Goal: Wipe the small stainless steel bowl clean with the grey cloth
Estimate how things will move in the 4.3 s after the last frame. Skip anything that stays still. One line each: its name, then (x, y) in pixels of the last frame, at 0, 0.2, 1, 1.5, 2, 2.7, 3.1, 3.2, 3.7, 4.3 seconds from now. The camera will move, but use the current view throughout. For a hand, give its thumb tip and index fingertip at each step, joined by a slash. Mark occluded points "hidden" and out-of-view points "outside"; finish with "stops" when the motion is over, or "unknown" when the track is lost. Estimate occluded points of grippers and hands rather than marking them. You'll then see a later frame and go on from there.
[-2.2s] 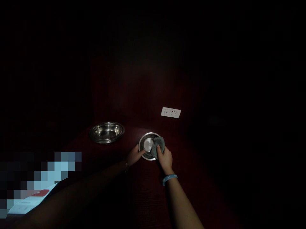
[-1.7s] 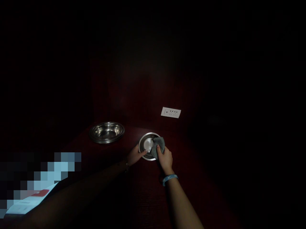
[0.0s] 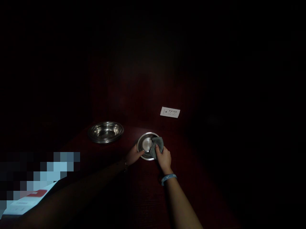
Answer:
small stainless steel bowl: (149, 146) (149, 146) (149, 147) (149, 145) (151, 151) (151, 157) (150, 154) (150, 153) (153, 156) (151, 156)
grey cloth: (157, 146) (157, 146) (157, 146) (157, 145) (159, 154) (160, 159) (159, 156) (159, 153) (162, 156) (161, 157)
left hand: (146, 150)/(145, 141) (146, 150)/(145, 141) (146, 150)/(145, 140) (145, 149)/(146, 141) (145, 151)/(147, 146) (146, 157)/(147, 154) (146, 153)/(146, 151) (146, 153)/(145, 150) (148, 159)/(148, 151) (147, 160)/(149, 152)
right hand: (157, 145)/(156, 148) (156, 145)/(156, 148) (155, 146)/(156, 148) (156, 146)/(156, 148) (157, 155)/(155, 156) (160, 160)/(157, 160) (159, 156)/(157, 157) (158, 154)/(157, 156) (159, 156)/(157, 157) (160, 156)/(158, 159)

